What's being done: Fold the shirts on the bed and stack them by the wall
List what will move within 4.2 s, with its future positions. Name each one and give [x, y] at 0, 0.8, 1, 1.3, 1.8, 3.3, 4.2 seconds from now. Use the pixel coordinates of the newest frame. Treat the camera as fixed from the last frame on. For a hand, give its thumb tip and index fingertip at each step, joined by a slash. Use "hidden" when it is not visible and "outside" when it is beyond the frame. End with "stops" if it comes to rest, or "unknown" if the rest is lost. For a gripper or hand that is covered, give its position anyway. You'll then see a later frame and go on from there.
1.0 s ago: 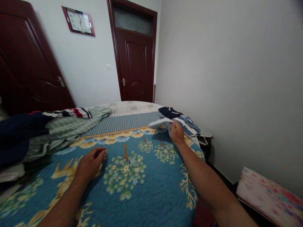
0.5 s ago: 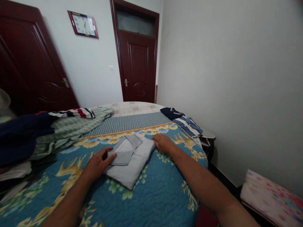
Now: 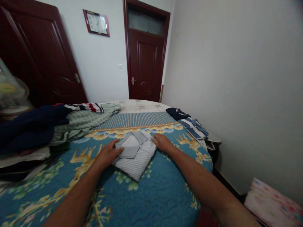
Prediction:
light gray pinstriped shirt: [136, 153] [138, 154] [137, 153] [126, 152] [128, 154] [134, 139] [125, 144]
left hand: [124, 148]/[121, 141] [124, 148]/[124, 147] [125, 151]/[126, 145] [110, 145]/[108, 140] [121, 153]/[124, 145] unknown
right hand: [153, 140]/[153, 140] [149, 134]/[149, 134] [146, 132]/[145, 129] [142, 138]/[141, 135] unknown

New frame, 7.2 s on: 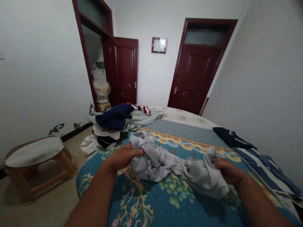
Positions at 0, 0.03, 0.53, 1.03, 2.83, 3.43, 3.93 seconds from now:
light gray pinstriped shirt: [173, 165] [172, 165] [149, 134] [138, 119] [132, 112] stops
blue and white striped shirt: [267, 172] [267, 172] [267, 172] [267, 172] [267, 172] [267, 172] [264, 162]
right hand: [211, 169]/[208, 167] [208, 169]/[206, 167] [182, 112]/[185, 106] [177, 148]/[173, 144] [183, 146]/[180, 144] [257, 168]/[265, 160] [268, 169]/[264, 168]

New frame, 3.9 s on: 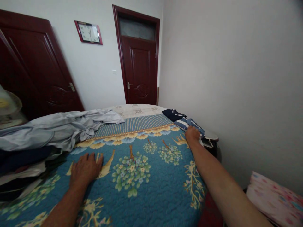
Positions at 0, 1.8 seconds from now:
blue and white striped shirt: [189, 125] [136, 148]
left hand: [102, 157]/[95, 157] [129, 162]/[134, 147]
right hand: [191, 129]/[190, 129] [138, 139]/[134, 145]

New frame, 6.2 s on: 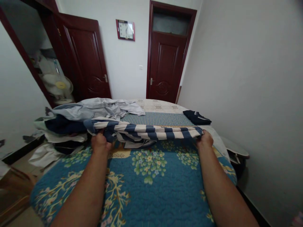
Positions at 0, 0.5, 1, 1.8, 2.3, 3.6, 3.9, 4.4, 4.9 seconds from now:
blue and white striped shirt: [147, 133] [142, 136] [158, 154] [93, 112] stops
navy shirt with white trim: [197, 118] [197, 118] [197, 118] [197, 118] [197, 118] [197, 118] [196, 117] [192, 119] [145, 138]
right hand: [202, 129]/[204, 130] [191, 130]/[190, 129] [172, 141]/[169, 138] [150, 135]/[147, 132] [150, 137]/[148, 135] [192, 123]/[196, 121] [195, 123]/[194, 124] [192, 122]/[193, 121] [150, 149]/[146, 143]

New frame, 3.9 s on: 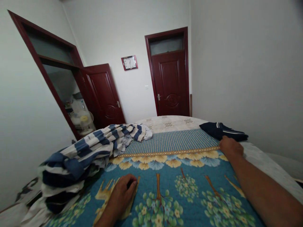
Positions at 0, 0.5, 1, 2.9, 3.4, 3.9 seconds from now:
navy shirt with white trim: [223, 132] [218, 137] [149, 184] [136, 184] [131, 178] [144, 176]
left hand: [136, 181]/[136, 185] [136, 181]/[137, 185] [132, 176]/[136, 171] [119, 190]/[123, 177] [124, 175]/[128, 164] [117, 175]/[119, 167]
right hand: [224, 140]/[223, 141] [218, 141]/[219, 138] [159, 203]/[153, 190] outside/[82, 220] [162, 182]/[163, 181] unknown

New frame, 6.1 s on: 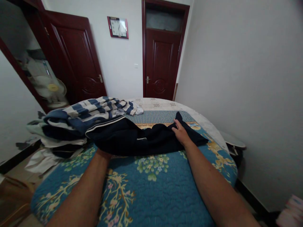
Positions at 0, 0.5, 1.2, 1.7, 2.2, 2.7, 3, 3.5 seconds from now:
navy shirt with white trim: [144, 139] [147, 144] [149, 139] [151, 134] [148, 133] [146, 135] [155, 135] [154, 141]
right hand: [173, 128]/[173, 119] [173, 134]/[171, 133] [180, 133]/[181, 131] [201, 123]/[197, 122] [184, 127]/[186, 129] [183, 134]/[181, 133] [204, 123]/[202, 123] [200, 126]/[201, 125]

